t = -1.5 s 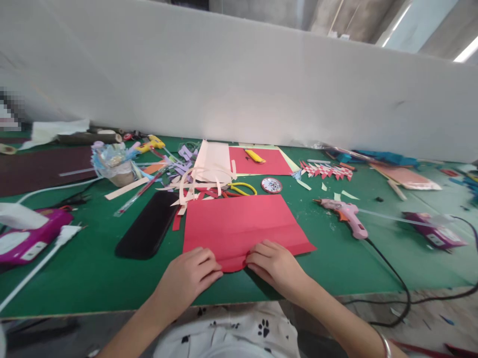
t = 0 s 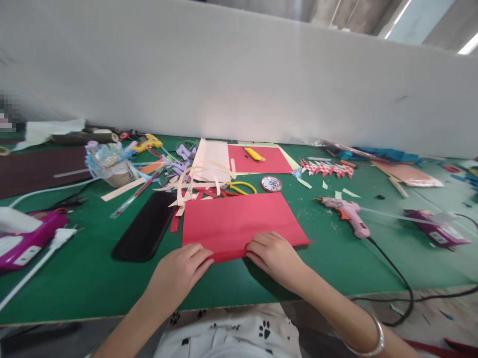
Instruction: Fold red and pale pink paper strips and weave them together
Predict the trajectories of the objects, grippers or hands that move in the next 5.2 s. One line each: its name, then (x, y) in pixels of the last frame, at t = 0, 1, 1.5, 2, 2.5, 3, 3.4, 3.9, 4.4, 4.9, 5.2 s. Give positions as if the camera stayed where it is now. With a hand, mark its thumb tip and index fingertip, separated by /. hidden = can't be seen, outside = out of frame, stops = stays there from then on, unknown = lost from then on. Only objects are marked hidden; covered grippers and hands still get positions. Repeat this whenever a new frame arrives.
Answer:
large creased red paper sheet: (240, 224) (242, 219) (242, 232) (232, 239) (241, 242) (272, 267) (253, 266) (253, 264) (256, 269) (250, 263) (246, 264)
left hand: (196, 257)/(197, 259) (195, 250)/(199, 249) (210, 260)/(204, 266) (173, 261)/(181, 261) (183, 304)/(189, 302) (240, 356)/(212, 350) (218, 193)/(209, 173) (223, 193)/(223, 197) (232, 198)/(231, 205) (225, 198)/(225, 202) (219, 189)/(220, 192)
right hand: (235, 252)/(237, 254) (231, 245)/(230, 251) (250, 238)/(254, 244) (305, 218)/(297, 211) (285, 230)/(275, 231) (293, 218)/(282, 225) (259, 204)/(263, 221) (235, 216)/(236, 206) (238, 214)/(238, 201) (247, 200)/(247, 206) (243, 204)/(245, 210)

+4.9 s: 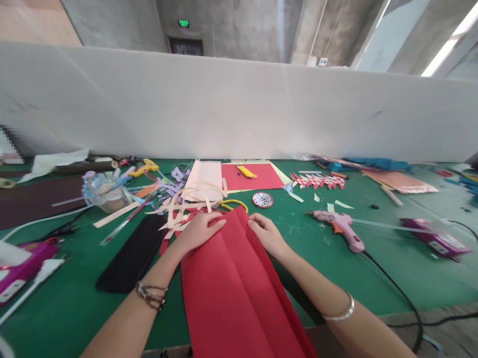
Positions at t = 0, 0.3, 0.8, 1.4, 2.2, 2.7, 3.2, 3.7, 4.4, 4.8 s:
large creased red paper sheet: (238, 288) (233, 289) (232, 302) (232, 308) stops
left hand: (212, 219)/(213, 223) (206, 210)/(209, 212) (221, 220)/(220, 230) (219, 220)/(223, 232) (221, 222)/(220, 235) (219, 219)/(221, 233) (219, 219)/(215, 236) (218, 218)/(210, 234) (217, 218)/(209, 233) (213, 216)/(205, 231)
right hand: (233, 220)/(235, 226) (230, 224)/(233, 230) (225, 222)/(233, 233) (220, 222)/(226, 232) (222, 224)/(229, 234) (219, 223)/(226, 236) (220, 223)/(226, 235) (220, 223)/(227, 235) (220, 224)/(226, 236) (223, 220)/(226, 233)

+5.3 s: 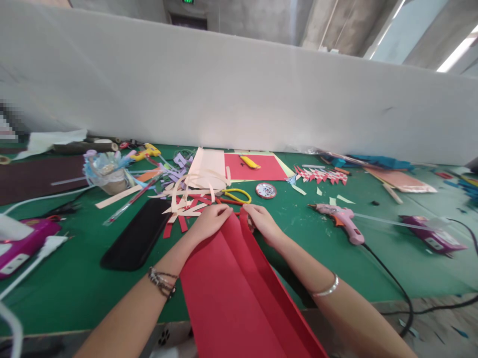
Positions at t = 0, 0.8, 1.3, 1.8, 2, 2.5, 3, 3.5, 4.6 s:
large creased red paper sheet: (239, 292) (237, 289) (233, 282) (232, 278) (231, 276) (235, 268) (232, 236) (230, 238) (225, 230)
narrow red paper strip: hidden hidden hidden (264, 251) (267, 252) (267, 243) (274, 236) (272, 240) (267, 236)
left hand: (220, 206)/(213, 219) (215, 204)/(213, 215) (211, 202)/(209, 211) (205, 197)/(207, 203) (201, 195)/(204, 199) (194, 191)/(193, 197) (190, 183)/(196, 186) (198, 191)/(200, 194) (192, 186)/(193, 187)
right hand: (228, 204)/(231, 217) (224, 213)/(230, 227) (223, 217)/(230, 229) (224, 219)/(231, 231) (226, 214)/(233, 227) (231, 213)/(239, 225) (248, 193)/(247, 204) (246, 193)/(246, 205) (242, 199)/(245, 212)

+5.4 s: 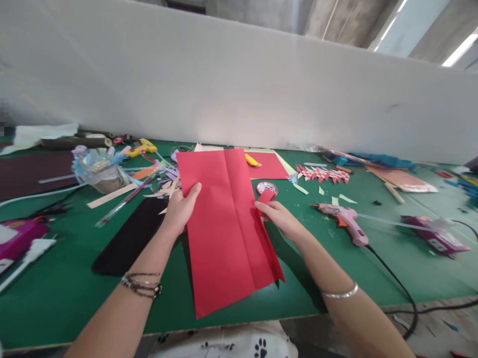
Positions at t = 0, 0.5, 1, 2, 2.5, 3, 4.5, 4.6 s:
large creased red paper sheet: (223, 224) (221, 220) (219, 218) (211, 205) (207, 198) (202, 190) (189, 185) (184, 181)
narrow red paper strip: (267, 237) (270, 226) (268, 224) (265, 210) (265, 206) (266, 197) (266, 190) (268, 188)
left hand: (187, 184)/(188, 186) (184, 182)/(185, 183) (181, 181)/(182, 185) (172, 179)/(173, 180) (165, 177)/(167, 181) (158, 174)/(162, 181) unknown
right hand: (241, 202)/(242, 214) (245, 197)/(243, 210) (242, 199)/(240, 212) (243, 198)/(238, 211) (249, 194)/(241, 206) (248, 194)/(243, 207) (247, 195)/(247, 210) (250, 193)/(249, 209)

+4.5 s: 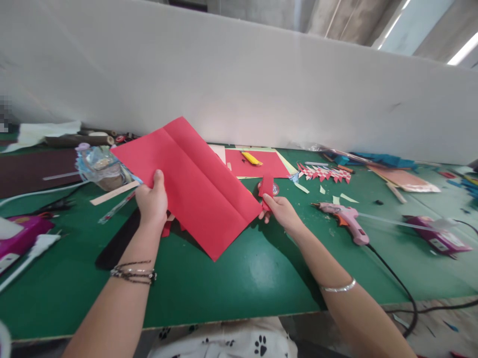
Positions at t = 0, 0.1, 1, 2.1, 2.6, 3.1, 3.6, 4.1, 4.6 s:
large creased red paper sheet: (190, 183) (185, 179) (201, 225) (196, 260) (230, 245) (229, 246) (227, 241) stops
narrow red paper strip: (267, 189) (268, 187) (279, 125) (270, 191) stops
right hand: (247, 193)/(248, 208) (251, 191)/(249, 207) (265, 119)/(256, 119) (239, 244)/(225, 246) (258, 264)/(249, 258) (247, 259)/(249, 266) (245, 251)/(245, 257) (241, 250)/(248, 257) (241, 248)/(248, 256)

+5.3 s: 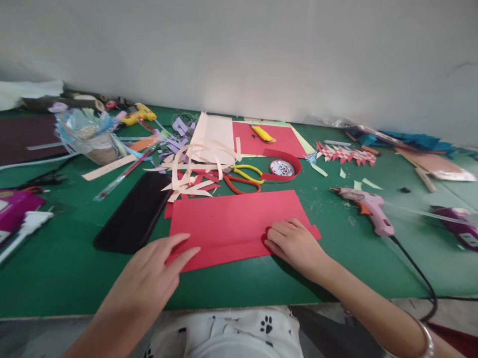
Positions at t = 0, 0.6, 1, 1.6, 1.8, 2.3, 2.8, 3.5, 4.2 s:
left hand: (164, 263)/(185, 250) (226, 317)/(224, 264) (189, 314)/(180, 271) (195, 268)/(194, 273) (180, 264)/(179, 273) (179, 253)/(162, 272) (169, 257)/(158, 267) (213, 314)/(215, 264) (145, 323)/(159, 283)
right hand: (253, 237)/(259, 243) (253, 238)/(259, 244) (253, 237)/(260, 244) (238, 262)/(239, 258) (224, 255)/(232, 255) (218, 250)/(229, 255) (218, 248)/(230, 255) (217, 249)/(228, 254) (227, 249)/(237, 251)

